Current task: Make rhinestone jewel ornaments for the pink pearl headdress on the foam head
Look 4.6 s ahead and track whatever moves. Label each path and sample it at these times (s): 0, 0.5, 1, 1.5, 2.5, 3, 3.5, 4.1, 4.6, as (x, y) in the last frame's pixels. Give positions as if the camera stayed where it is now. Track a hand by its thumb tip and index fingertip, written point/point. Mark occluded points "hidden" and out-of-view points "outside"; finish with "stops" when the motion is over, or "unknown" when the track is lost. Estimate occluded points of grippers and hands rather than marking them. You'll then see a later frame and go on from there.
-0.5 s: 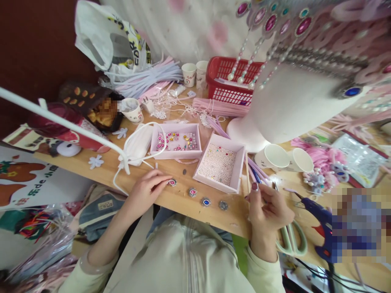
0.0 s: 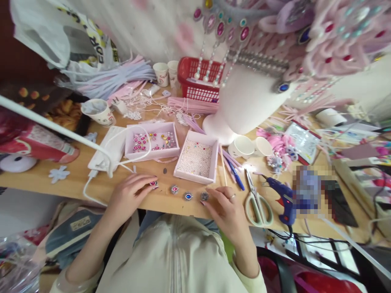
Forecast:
left hand: (156, 183)/(158, 180) (165, 189)/(171, 184) (172, 205)/(179, 208) (187, 203)/(191, 197) unknown
right hand: (208, 199)/(206, 190) (210, 200)/(206, 195) (225, 212)/(217, 207) (214, 207)/(215, 211) (238, 197)/(232, 198) (266, 171)/(264, 178) (281, 83)/(286, 92) (284, 95)/(287, 99) (286, 88)/(293, 91)

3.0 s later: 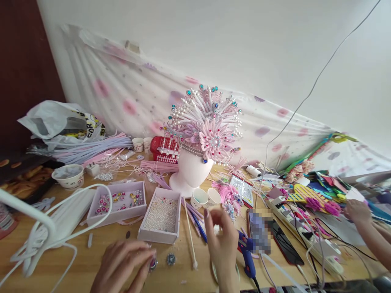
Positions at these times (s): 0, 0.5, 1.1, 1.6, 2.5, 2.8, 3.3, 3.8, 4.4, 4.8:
blue rhinestone ornament with silver setting: (153, 264) (153, 264) (153, 264) (153, 264) (153, 264) (153, 264) (156, 256) (157, 264) (153, 260) (149, 252)
left hand: (145, 253)/(155, 250) (198, 112)/(202, 101) (233, 115)/(222, 113) (230, 107)/(228, 102) (131, 267)/(137, 259) (153, 263)/(157, 260) (154, 256)/(155, 254) (158, 264)/(156, 260) (156, 259)/(154, 257) (150, 250)/(151, 251)
right hand: (205, 212)/(206, 218) (202, 159)/(206, 162) (205, 164)/(207, 166) (205, 161)/(209, 162) (185, 267)/(178, 263) (179, 264)/(174, 256) (170, 258)/(164, 254) (163, 256)/(151, 278) (158, 250)/(147, 277) (152, 240)/(150, 272)

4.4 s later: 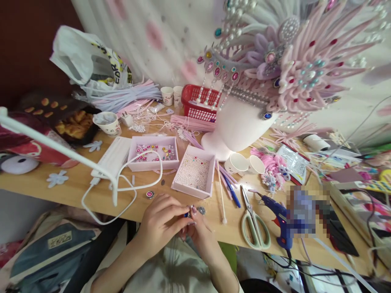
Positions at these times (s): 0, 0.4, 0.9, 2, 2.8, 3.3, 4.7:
blue rhinestone ornament with silver setting: (187, 214) (183, 207) (178, 197) (177, 195) (181, 204) (188, 212) (189, 212)
left hand: (190, 216)/(189, 213) (185, 208)/(185, 207) (175, 185)/(177, 196) (176, 194)/(174, 195) (174, 203)/(178, 204) (163, 204)/(170, 198) (189, 205)/(185, 220)
right hand: (192, 207)/(182, 224) (186, 199)/(184, 222) (182, 183)/(179, 209) (180, 203)/(176, 203) (186, 212)/(183, 219) (191, 212)/(189, 219) (202, 209)/(198, 224)

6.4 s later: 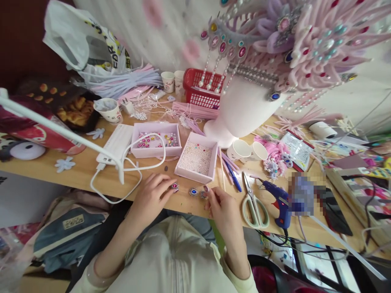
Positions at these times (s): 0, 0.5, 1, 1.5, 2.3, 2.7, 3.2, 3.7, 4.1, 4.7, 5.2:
left hand: (173, 187)/(177, 181) (189, 197)/(189, 196) (190, 196)/(191, 187) (191, 196)/(185, 191) (163, 178)/(166, 178) (146, 177)/(152, 174) (152, 172)/(154, 177) (149, 134)/(154, 139) (184, 150)/(190, 152) (194, 174)/(200, 180) (174, 193)/(176, 198)
right hand: (207, 188)/(204, 200) (202, 195)/(194, 189) (202, 195)/(196, 189) (202, 200)/(193, 192) (187, 192)/(185, 190) (192, 191)/(188, 190) (203, 190)/(199, 187) (223, 192)/(223, 198) (244, 174)/(223, 172) (251, 190)/(203, 184) (307, 242)/(288, 239)

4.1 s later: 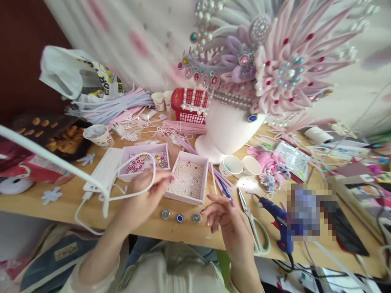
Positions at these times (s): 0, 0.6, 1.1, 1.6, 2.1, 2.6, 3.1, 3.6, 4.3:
left hand: (168, 176)/(175, 176) (175, 204)/(181, 212) (159, 223)/(162, 228) (177, 219)/(183, 221) (195, 221)/(200, 219) (193, 217)/(193, 225) (183, 208)/(195, 209) (188, 211)/(191, 209) (185, 208)/(190, 211)
right hand: (230, 199)/(209, 196) (232, 224)/(183, 217) (299, 287)/(280, 280) (198, 222)/(196, 213) (205, 223)/(197, 225) (211, 222)/(205, 226) (225, 238)/(220, 249) (290, 273)/(285, 290) (347, 272)/outside

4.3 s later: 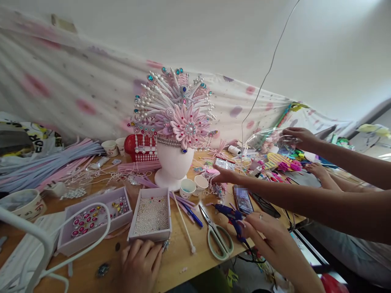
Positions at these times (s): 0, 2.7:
left hand: (155, 248)/(161, 249) (169, 258)/(182, 228)
right hand: (244, 220)/(251, 239) (213, 199)/(210, 201)

